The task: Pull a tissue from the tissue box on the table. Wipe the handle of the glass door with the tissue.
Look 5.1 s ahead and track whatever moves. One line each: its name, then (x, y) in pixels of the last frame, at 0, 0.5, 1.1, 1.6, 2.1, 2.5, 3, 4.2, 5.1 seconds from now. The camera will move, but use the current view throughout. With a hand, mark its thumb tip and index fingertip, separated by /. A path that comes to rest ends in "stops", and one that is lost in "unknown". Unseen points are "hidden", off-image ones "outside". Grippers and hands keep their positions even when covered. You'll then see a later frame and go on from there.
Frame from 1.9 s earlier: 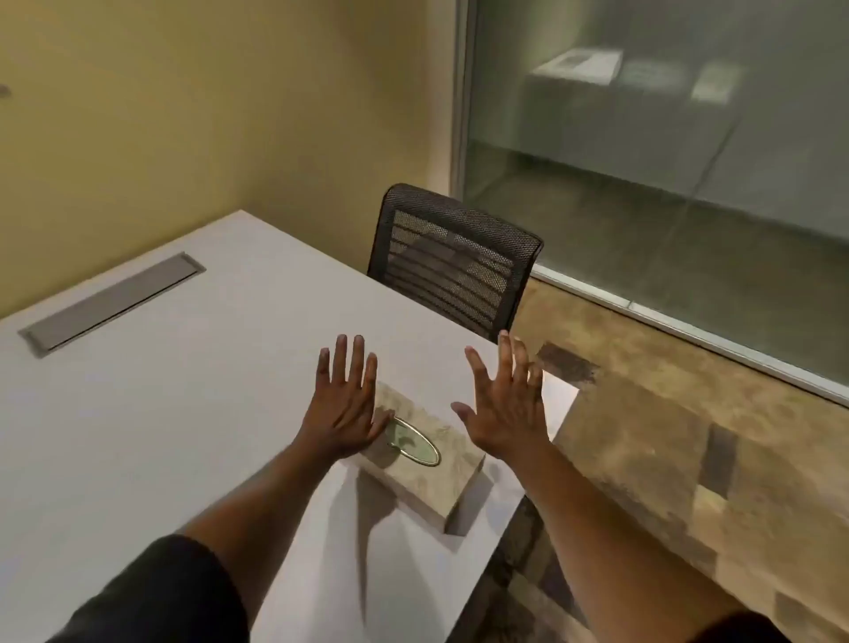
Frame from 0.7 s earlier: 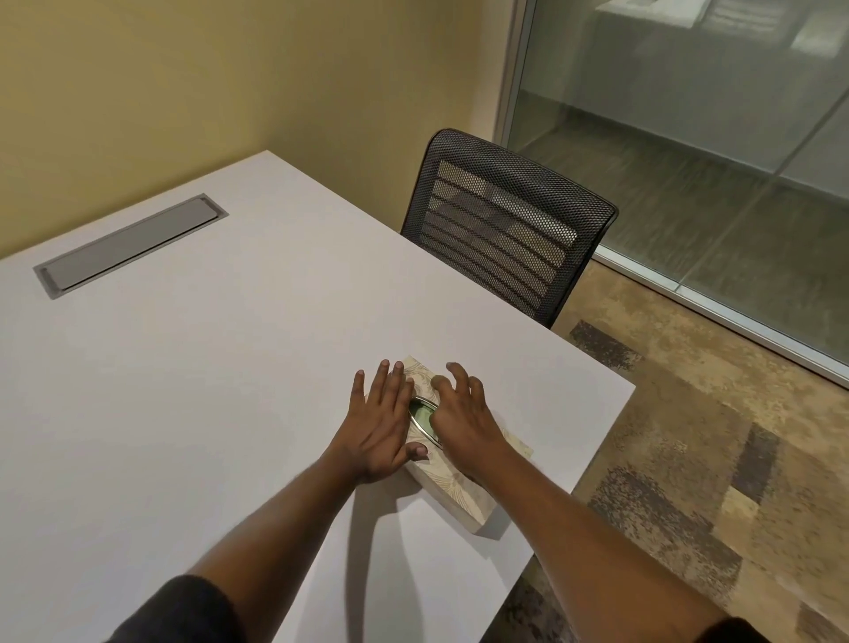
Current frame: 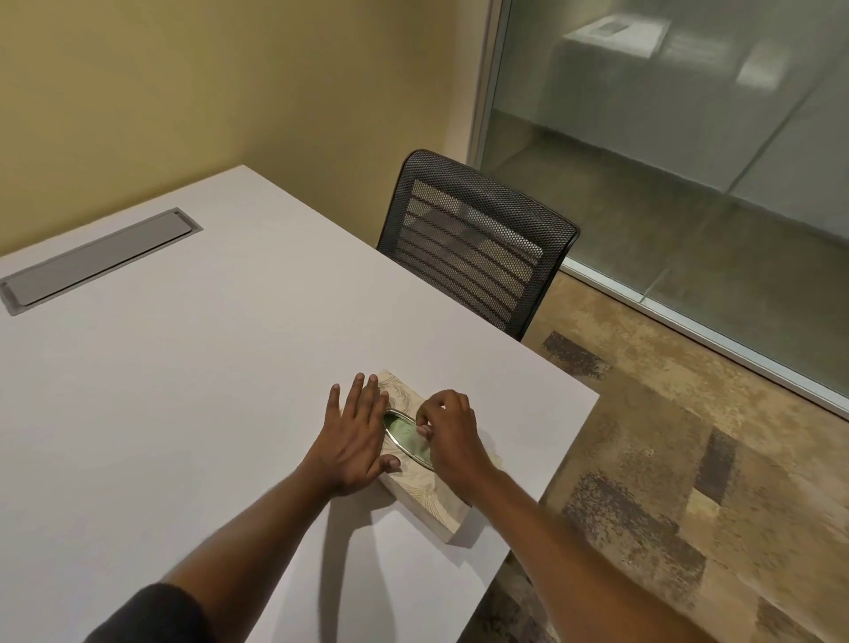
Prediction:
white paper tissue: (422, 430) (500, 420) outside hidden hidden hidden hidden hidden hidden
left hand: (404, 453)/(374, 405) (468, 413)/(460, 386) outside unknown
right hand: (430, 430)/(419, 426) (535, 393)/(529, 398) outside unknown

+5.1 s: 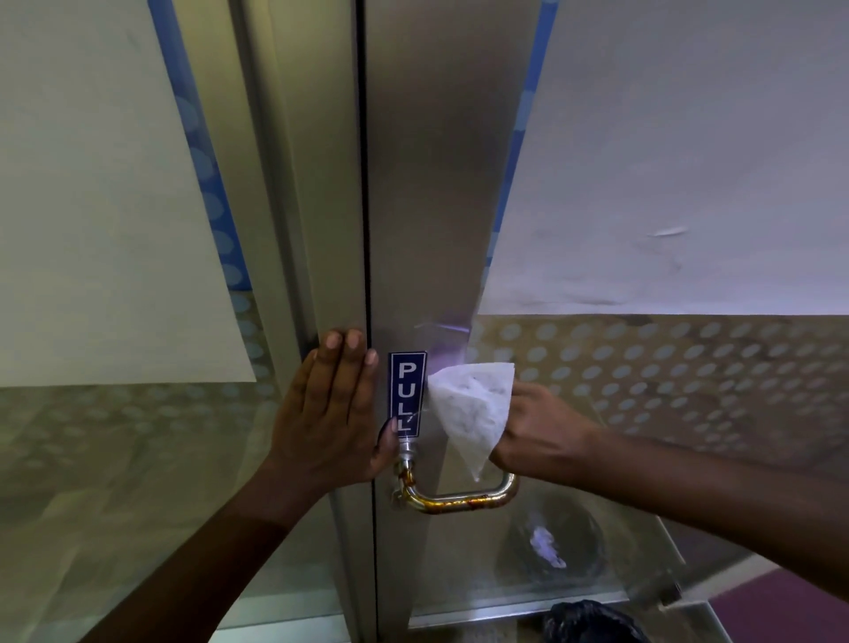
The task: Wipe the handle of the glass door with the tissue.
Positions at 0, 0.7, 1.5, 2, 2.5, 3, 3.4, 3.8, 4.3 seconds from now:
white paper tissue: (474, 408) (474, 356) (461, 397) (461, 409) (521, 513) (514, 524) (450, 454) (440, 454) (438, 473)
left hand: (394, 406)/(369, 340) (392, 406)/(371, 340) (392, 411)/(370, 346) (395, 413)/(367, 345) (387, 416)/(364, 348) (381, 422)/(367, 350) (378, 415)/(369, 352) stops
right hand: (465, 407)/(444, 375) (476, 369)/(455, 340) (481, 398)/(458, 391) (487, 408)/(459, 397) (504, 496)/(484, 492) (494, 543)/(484, 503) (439, 464)/(434, 467) (427, 511)/(410, 488) (373, 502)/(382, 495)

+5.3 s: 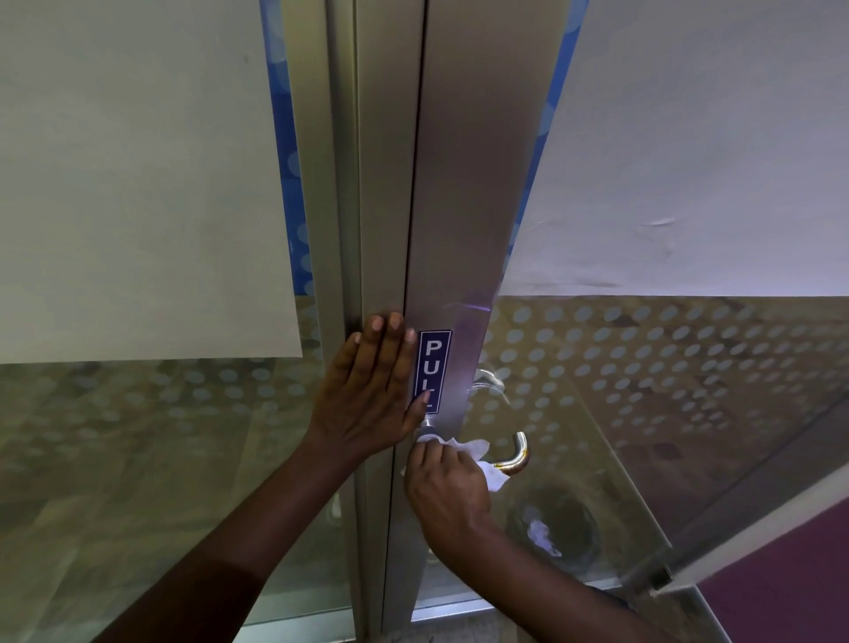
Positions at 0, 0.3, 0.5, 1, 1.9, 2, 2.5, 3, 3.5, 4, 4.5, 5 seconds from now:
white paper tissue: (470, 459) (473, 454) (475, 454) (479, 450) (505, 451) (508, 451) (518, 443) (518, 437) (540, 429) (514, 492) (452, 498) (442, 463)
right hand: (441, 465)/(442, 467) (445, 453)/(443, 455) (450, 456)/(442, 457) (459, 466)/(451, 468) (499, 469)/(498, 480) (501, 470)/(501, 479) (519, 456)/(520, 465) (526, 447)/(528, 456) (551, 441)/(537, 446) (509, 501)/(527, 498) (442, 513)/(438, 503) (433, 460)/(432, 452)

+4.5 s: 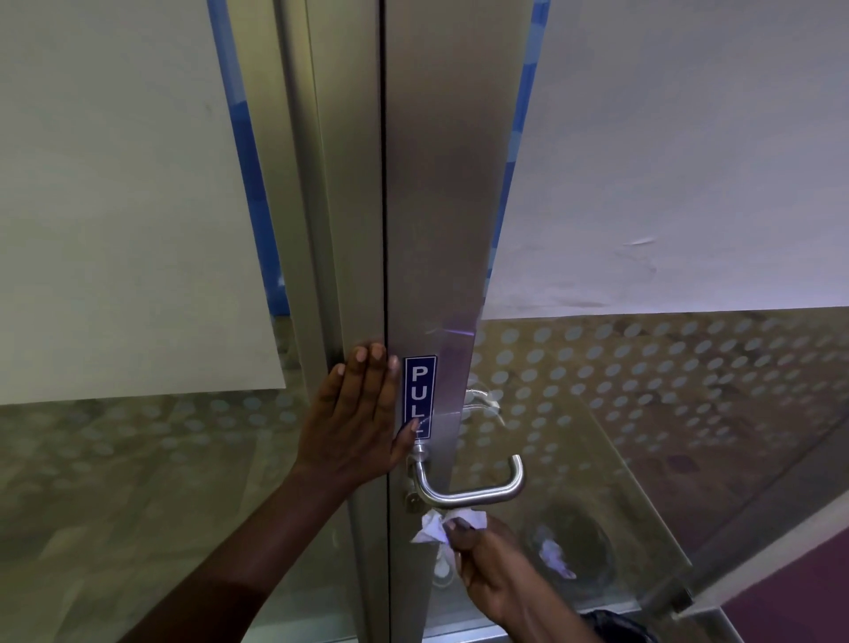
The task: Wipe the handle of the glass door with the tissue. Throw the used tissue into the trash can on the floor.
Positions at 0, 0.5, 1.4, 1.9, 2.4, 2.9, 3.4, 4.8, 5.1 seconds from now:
white paper tissue: (446, 526) (434, 490) (518, 491) (532, 461) (479, 480) (471, 495) (524, 491) outside outside
left hand: (414, 406)/(389, 349) (413, 405)/(387, 348) (413, 404)/(387, 347) (412, 403)/(387, 348) (410, 404)/(387, 347) (413, 406)/(388, 349) (410, 407)/(389, 349) (515, 601)/(515, 523) (586, 621)/(585, 546)
right hand: (437, 542)/(431, 532) (425, 487)/(424, 479) (506, 504)/(502, 481) (530, 475)/(532, 465) (451, 502)/(474, 478) (453, 532)/(448, 486) (510, 497)/(506, 472) outside/(654, 642) outside

